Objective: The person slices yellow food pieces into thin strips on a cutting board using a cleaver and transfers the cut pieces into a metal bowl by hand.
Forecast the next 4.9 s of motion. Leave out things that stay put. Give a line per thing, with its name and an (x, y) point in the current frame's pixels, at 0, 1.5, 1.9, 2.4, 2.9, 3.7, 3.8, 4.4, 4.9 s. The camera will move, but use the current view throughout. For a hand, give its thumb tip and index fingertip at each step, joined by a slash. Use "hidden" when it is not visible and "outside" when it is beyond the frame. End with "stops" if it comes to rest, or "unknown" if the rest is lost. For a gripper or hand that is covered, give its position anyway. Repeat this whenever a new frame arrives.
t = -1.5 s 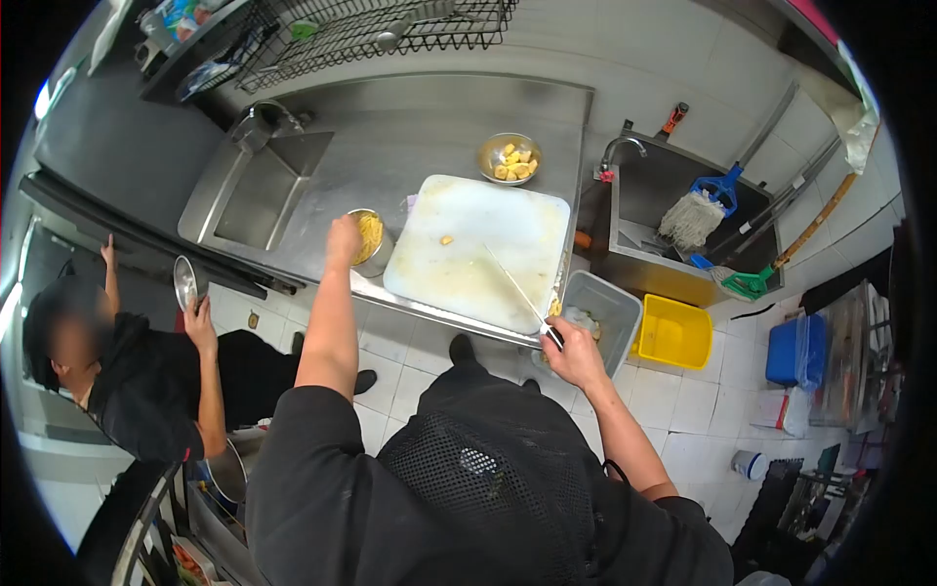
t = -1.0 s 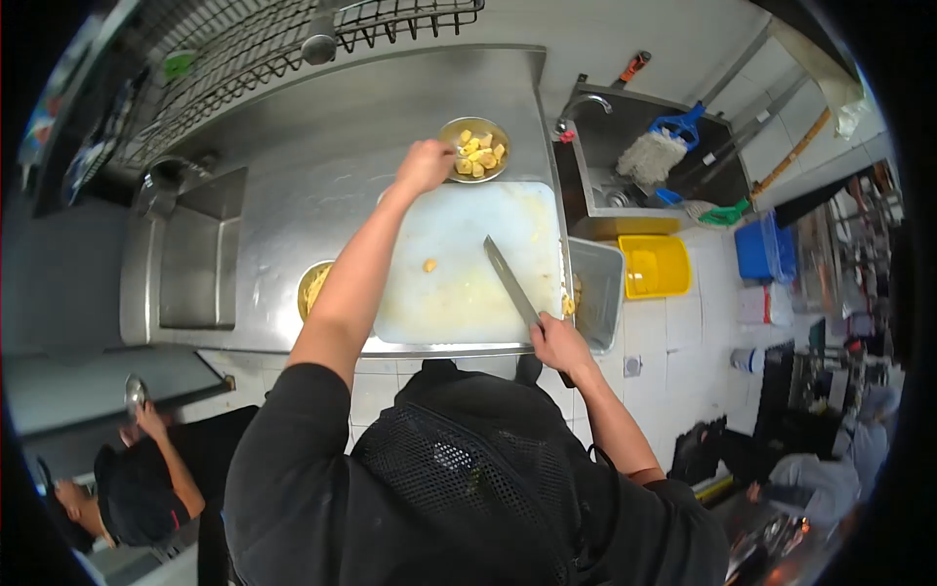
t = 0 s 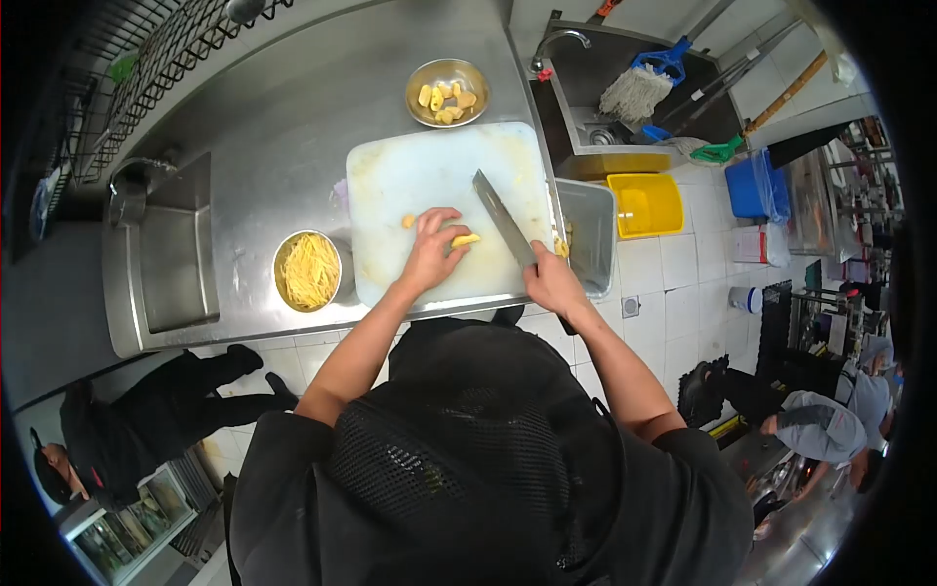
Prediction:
cleaver with black handle: (505, 223) (478, 233) (477, 233) (471, 228) (466, 220) (460, 216) (465, 223) (454, 206) (460, 213)
right hand: (531, 265)/(531, 251) (514, 277)/(516, 265) (510, 286)/(515, 274) (507, 278)/(508, 267) (501, 271)/(504, 259) (496, 266)/(498, 254) (500, 272)/(502, 259) (489, 254)/(491, 239) (496, 262)/(499, 246)

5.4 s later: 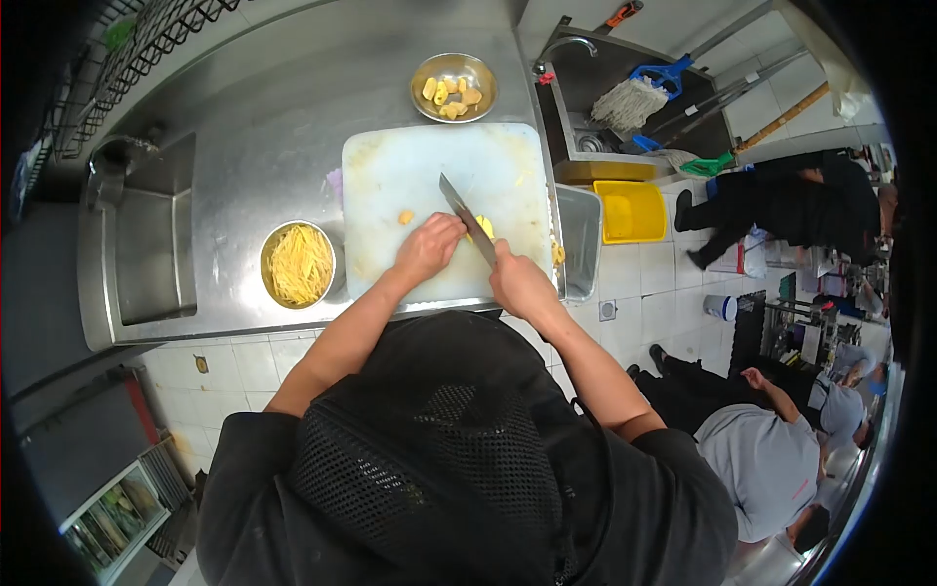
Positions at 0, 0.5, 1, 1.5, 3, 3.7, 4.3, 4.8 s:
cleaver with black handle: (468, 218) (476, 232) (494, 201) (468, 239) (497, 285) (510, 255) (495, 228) (478, 207)
left hand: (455, 233)/(462, 224) (456, 232)/(461, 226) (458, 231)/(463, 225) (478, 290)/(488, 251) (447, 223)/(458, 209) (457, 242)/(472, 232) stops
right hand: (500, 268)/(503, 257) (511, 278)/(515, 267) (524, 251)/(529, 239) (501, 290)/(514, 273) (524, 332)/(542, 320) (532, 301)/(537, 292) (522, 284)/(529, 270) (509, 254)/(509, 248)

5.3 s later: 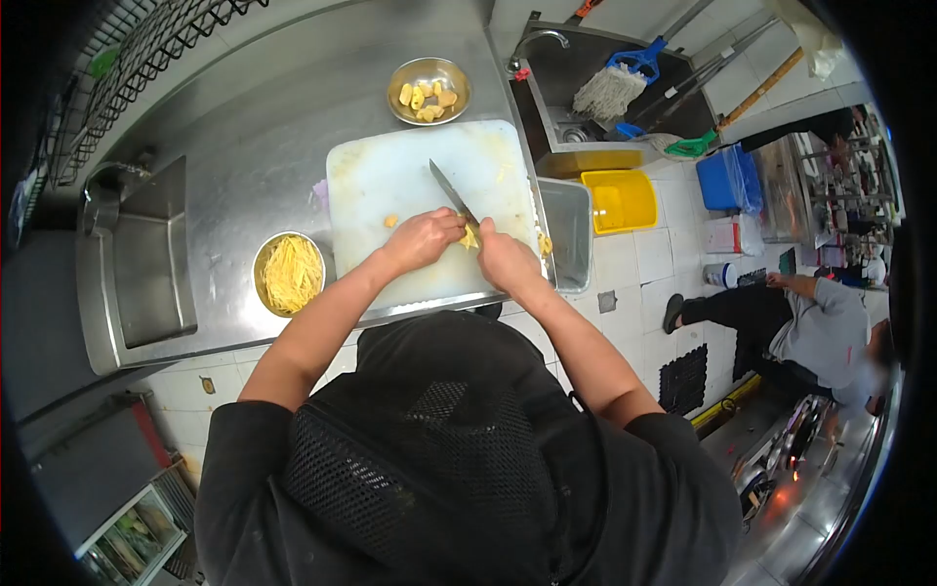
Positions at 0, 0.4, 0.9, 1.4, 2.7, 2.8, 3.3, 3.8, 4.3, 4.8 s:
cleaver with black handle: (457, 198) (457, 202) (460, 204) (456, 199) (461, 211) (453, 198) (457, 203) (472, 199) (484, 204) (478, 210)
right hand: (492, 246)/(491, 240) (489, 245)/(488, 239) (492, 242)/(491, 235) (488, 245)/(487, 238) (494, 264)/(494, 252) (483, 251)/(483, 239) (488, 250)/(486, 238) (504, 249)/(506, 235) (511, 252)/(516, 240) (513, 251)/(517, 244)

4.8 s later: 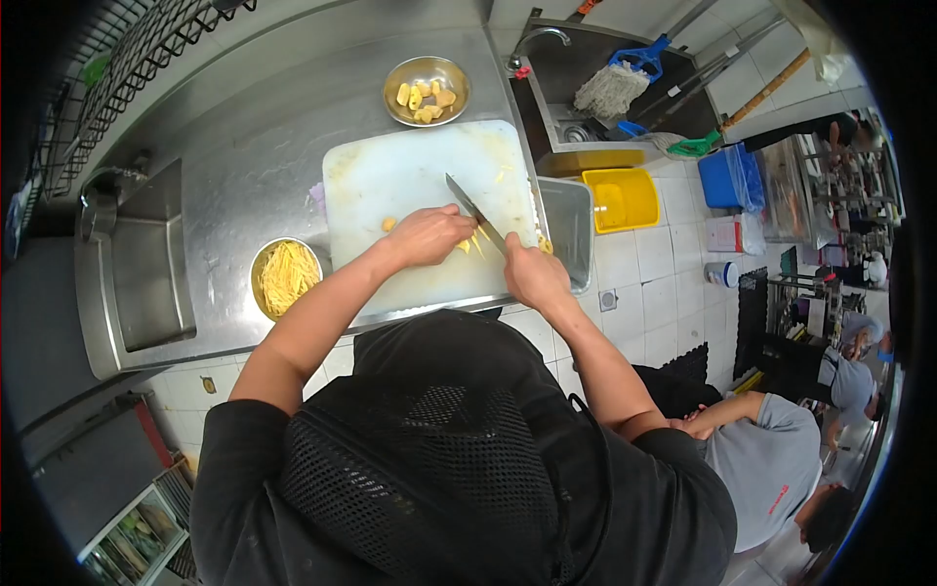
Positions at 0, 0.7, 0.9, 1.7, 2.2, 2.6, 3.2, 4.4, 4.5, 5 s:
cleaver with black handle: (477, 214) (470, 205) (463, 195) (463, 193) (465, 195) (482, 193) (489, 204) (479, 214) (477, 214) (457, 219)
left hand: (450, 236)/(460, 235) (451, 234)/(458, 234) (452, 239)/(459, 234) (451, 239)/(459, 233) (450, 240)/(455, 234) (454, 232)/(461, 222) (458, 208)/(459, 198) (435, 219)/(422, 209) (425, 211)/(419, 207) (444, 244)/(454, 234)
right hand: (513, 256)/(517, 249) (507, 249)/(506, 239) (500, 239)/(501, 229) (500, 237)/(500, 227) (496, 234)/(501, 224) (509, 240)/(516, 231) (512, 249)/(521, 242) (502, 261)/(512, 253) (502, 262)/(510, 253) (490, 276)/(489, 264)

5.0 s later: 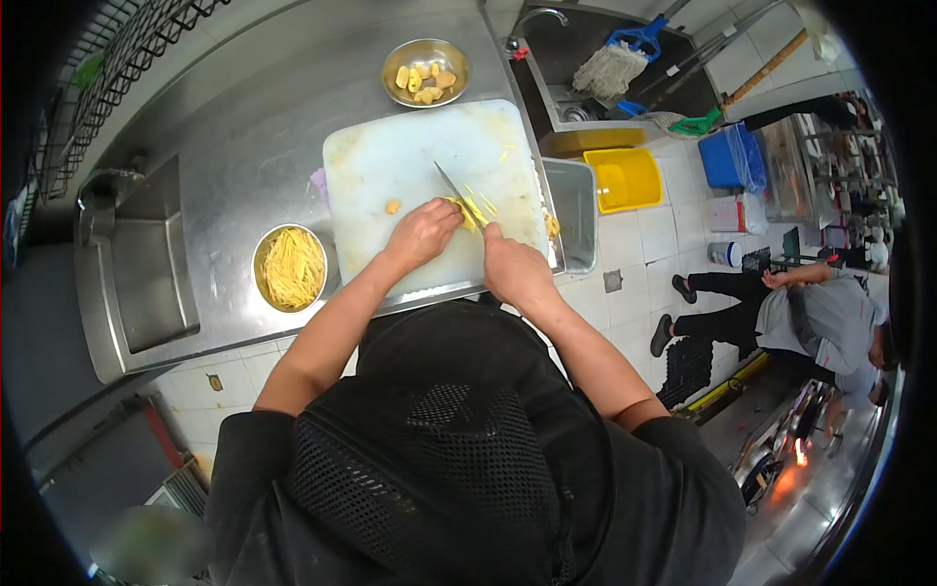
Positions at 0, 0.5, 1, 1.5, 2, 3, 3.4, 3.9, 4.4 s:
cleaver with black handle: (463, 198) (451, 181) (449, 179) (448, 179) (449, 182) (450, 189) (444, 192) (442, 195) (440, 187)
left hand: (450, 225)/(459, 214) (448, 222)/(457, 215) (447, 222)/(457, 215) (448, 220)/(459, 214) (447, 220)/(457, 215) (446, 223)/(457, 214) (433, 217)/(438, 210) (440, 220)/(450, 210) (439, 222)/(447, 212)
right hand: (498, 255)/(497, 242) (487, 235)/(485, 225) (486, 228)/(484, 220) (482, 230)/(480, 222) (482, 235)/(480, 222) (483, 240)/(483, 225) (489, 237)/(484, 223) (486, 239)/(481, 227) (479, 229)/(475, 217)

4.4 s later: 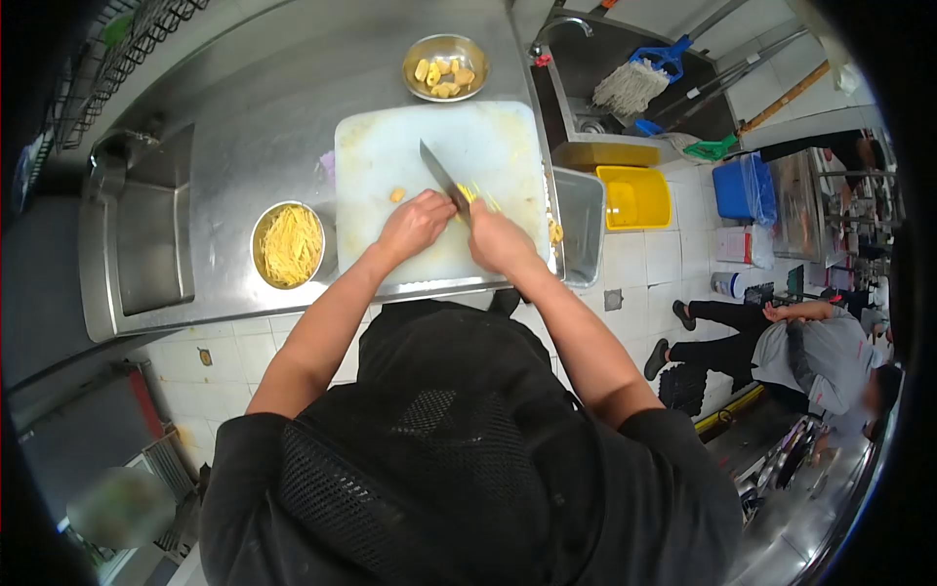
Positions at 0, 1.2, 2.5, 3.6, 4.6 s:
cleaver with black handle: (447, 180) (462, 189) (455, 194) (440, 166) (449, 199)
yellow ginger piece: (468, 198) (462, 207) (472, 196) (467, 184) (488, 195)
left hand: (442, 216)/(451, 207) (445, 209)/(448, 202) (442, 210)/(449, 201) (440, 213)/(448, 206) (398, 195)/(400, 187)
right hand: (481, 226)/(478, 215) (495, 239)/(497, 226) (486, 241)/(491, 229) (470, 211)/(472, 201) (479, 238)/(485, 227)

